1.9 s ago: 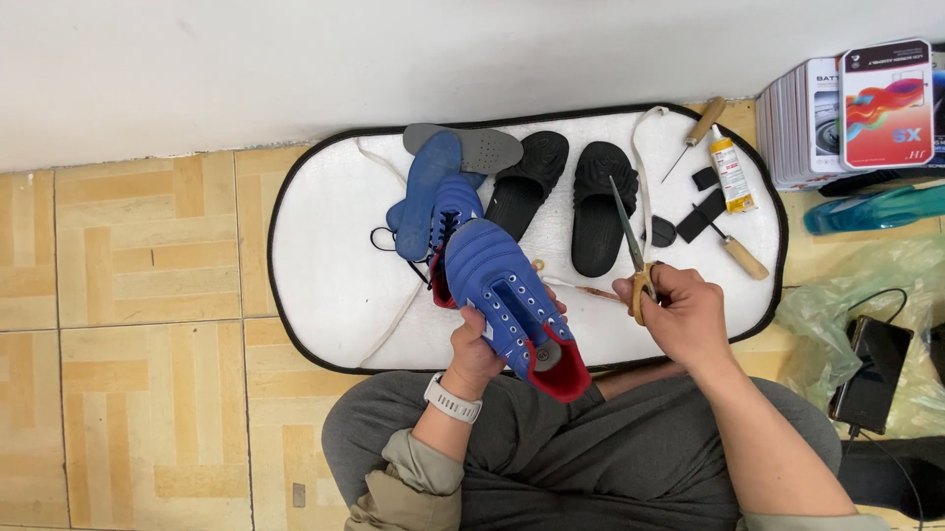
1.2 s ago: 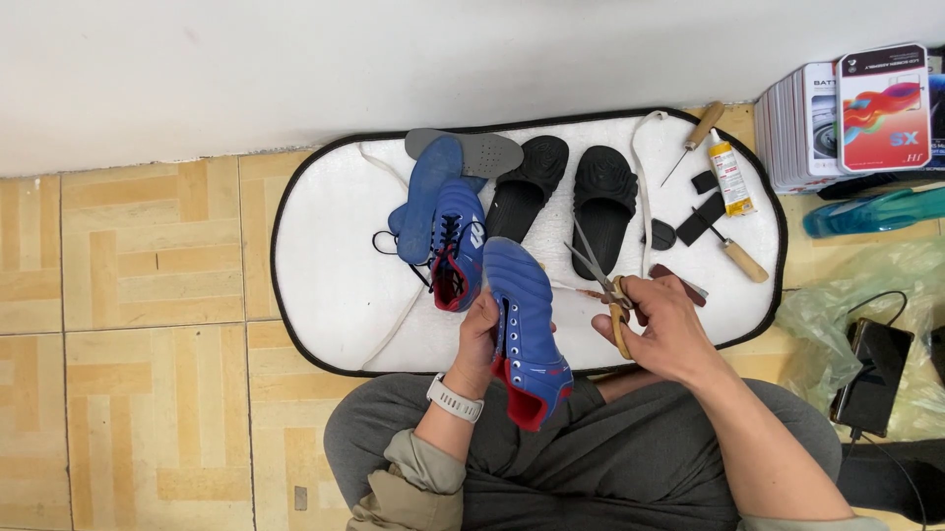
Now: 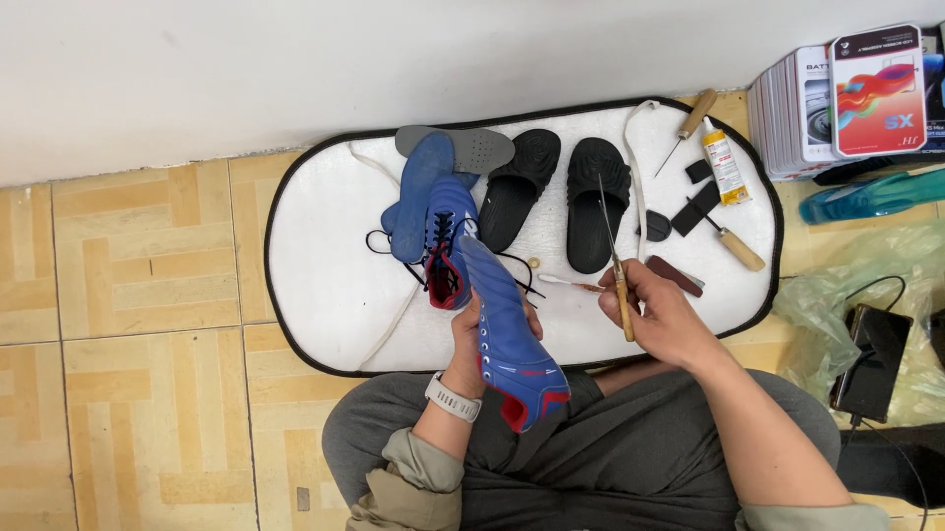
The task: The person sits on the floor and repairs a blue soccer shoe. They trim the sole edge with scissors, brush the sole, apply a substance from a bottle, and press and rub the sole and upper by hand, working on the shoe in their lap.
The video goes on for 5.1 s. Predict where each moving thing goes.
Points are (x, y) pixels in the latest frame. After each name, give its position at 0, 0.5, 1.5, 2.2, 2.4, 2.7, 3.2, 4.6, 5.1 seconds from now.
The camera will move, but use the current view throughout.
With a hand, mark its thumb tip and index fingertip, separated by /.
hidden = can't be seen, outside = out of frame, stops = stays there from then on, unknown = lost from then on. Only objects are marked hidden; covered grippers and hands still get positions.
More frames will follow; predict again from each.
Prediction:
blue soccer shoe without laces: (509, 335) (493, 319) (453, 323) (451, 315) (458, 323) (469, 329) (483, 326) (514, 356) (514, 350)
scissors with tan handles: (617, 273) (579, 293) (547, 337) (691, 238) (694, 234) (690, 219) (671, 225) stops
reddish-brown sandpaper strip: (675, 276) (675, 276) (675, 276) (675, 276) (675, 276) (675, 276) (659, 246) (543, 293) (520, 350)
awl with pale wooden handle: (732, 243) (732, 243) (732, 243) (745, 229) (748, 225) (752, 219) (727, 226) stops
left hand: (468, 280)/(518, 302) (456, 285)/(503, 294) (407, 278)/(445, 280) (428, 274)/(442, 268) (406, 280)/(453, 258) (415, 281)/(472, 250) (453, 269)/(491, 266) (534, 299)/(535, 275) (533, 296)/(526, 268)
right hand: (601, 293)/(602, 290) (573, 320)/(597, 327) (572, 385)/(591, 376) (694, 265)/(730, 266) (712, 255)/(728, 258) (696, 240)/(704, 239) (676, 255)/(670, 238) (565, 277)/(558, 287) (531, 337)/(524, 345)

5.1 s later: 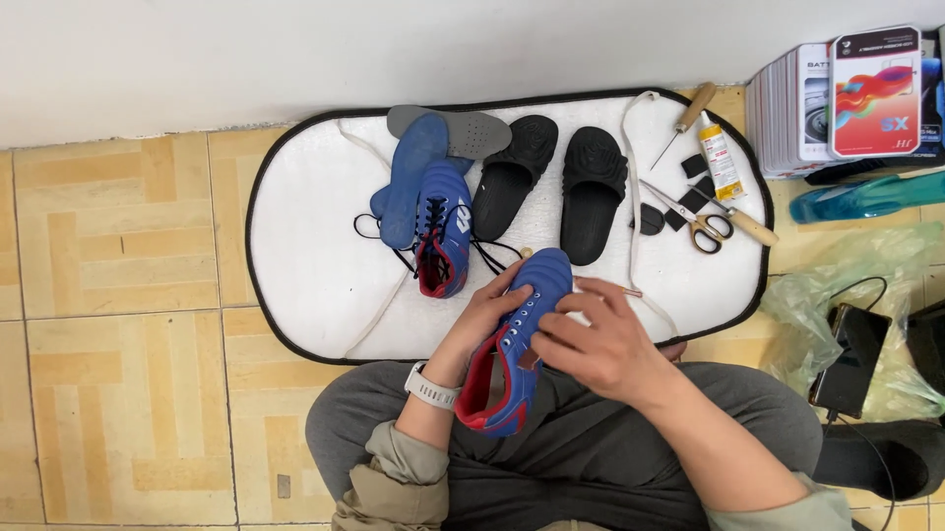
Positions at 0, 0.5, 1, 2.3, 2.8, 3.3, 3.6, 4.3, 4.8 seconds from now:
blue soccer shoe without laces: (512, 344) (510, 340) (504, 344) (496, 343) (505, 345) (513, 343) (515, 343) (518, 318) (531, 334)
reddish-brown sandpaper strip: (536, 353) (545, 329) (563, 277) (559, 317) (522, 358) (533, 347) (540, 361) (564, 323) (537, 310)
left hand: (535, 289)/(527, 259) (528, 281)/(523, 257) (523, 339)/(530, 291) (500, 264)/(529, 274) (520, 277)/(527, 262) (526, 286)/(519, 261) (521, 291)/(520, 262) (482, 272)/(501, 257) (534, 333)/(534, 290)
right hand: (538, 334)/(528, 342) (545, 328)/(534, 326) (570, 267)/(566, 266) (547, 330)/(543, 329) (503, 383)/(501, 380) (533, 338)/(529, 340) (523, 378)/(523, 377) (556, 308)/(554, 323) (550, 298)/(538, 301)

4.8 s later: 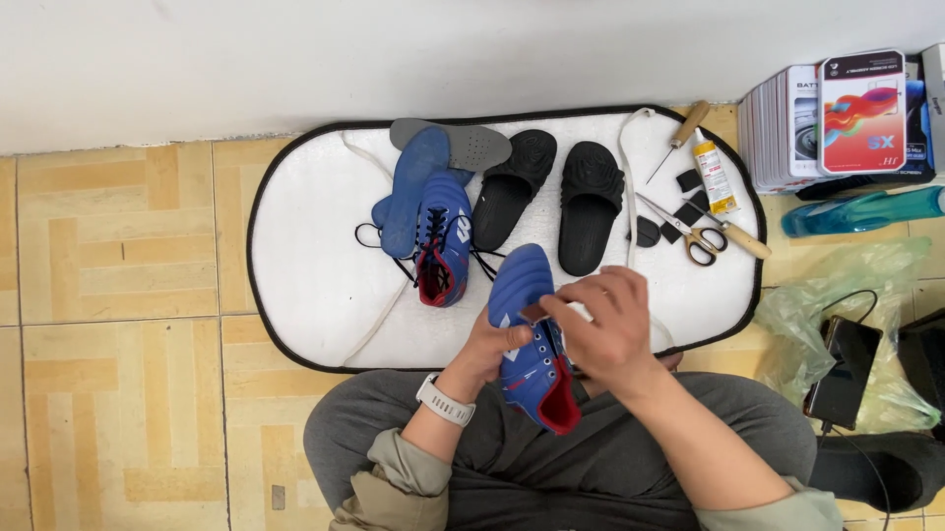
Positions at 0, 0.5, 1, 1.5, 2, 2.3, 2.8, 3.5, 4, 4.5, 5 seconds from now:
reddish-brown sandpaper strip: (539, 310) (553, 286) (563, 281) (536, 297) (581, 254) (579, 256) (558, 277) (556, 267) (569, 245) (553, 266) (577, 248)
left hand: (535, 337)/(534, 294) (544, 344)/(541, 306) (543, 338)/(540, 311) (550, 341)/(545, 307) (544, 347)/(539, 296) (544, 353)/(540, 295) (547, 353)/(542, 290) (546, 346)/(538, 283) stops
right hand: (551, 298)/(539, 302) (567, 269)/(560, 281) (578, 274)/(570, 274) (560, 285)/(537, 291) (611, 243)/(584, 247) (612, 243)/(583, 248) (592, 261)/(558, 266) (581, 258)/(547, 258) (590, 249)/(564, 234) (565, 264)/(545, 256) (595, 247)/(573, 238)

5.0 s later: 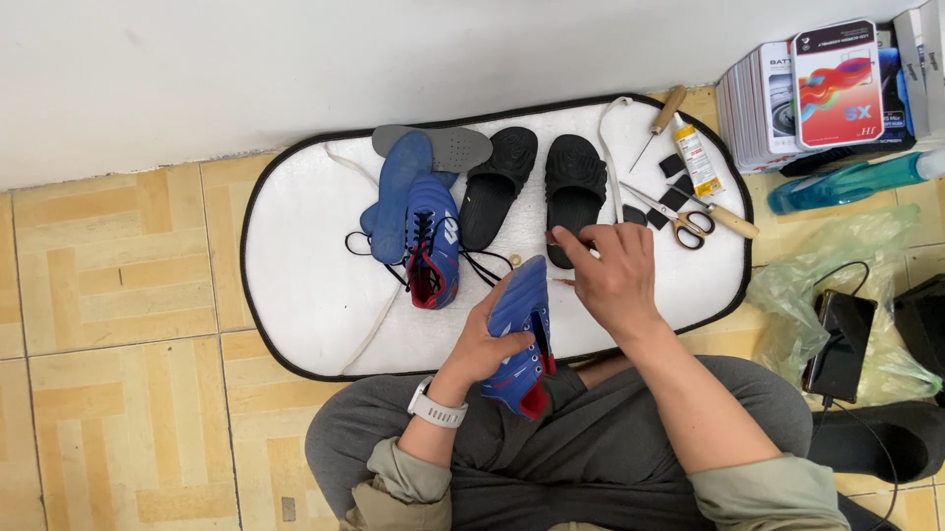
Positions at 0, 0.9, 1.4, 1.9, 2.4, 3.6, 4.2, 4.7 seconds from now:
blue soccer shoe without laces: (518, 336) (511, 331) (512, 337) (506, 328) (506, 325) (514, 331) (516, 335) (492, 326)
reddish-brown sandpaper strip: (560, 239) (559, 243) (529, 260) (507, 293) (517, 288) (537, 252) (532, 267) (536, 311)
left hand: (535, 335)/(522, 275) (527, 325)/(512, 259) (537, 343)/(510, 272) (520, 331)/(496, 273) (521, 329)/(498, 271) (532, 332)/(517, 281) (531, 333)/(511, 284) (473, 280)/(483, 264)
right hand: (577, 237)/(555, 229) (582, 236)/(555, 233) (549, 255)/(520, 252) (518, 293)/(495, 290) (530, 284)/(502, 281) (545, 251)/(521, 246) (536, 267)/(519, 259) (525, 319)/(512, 319)

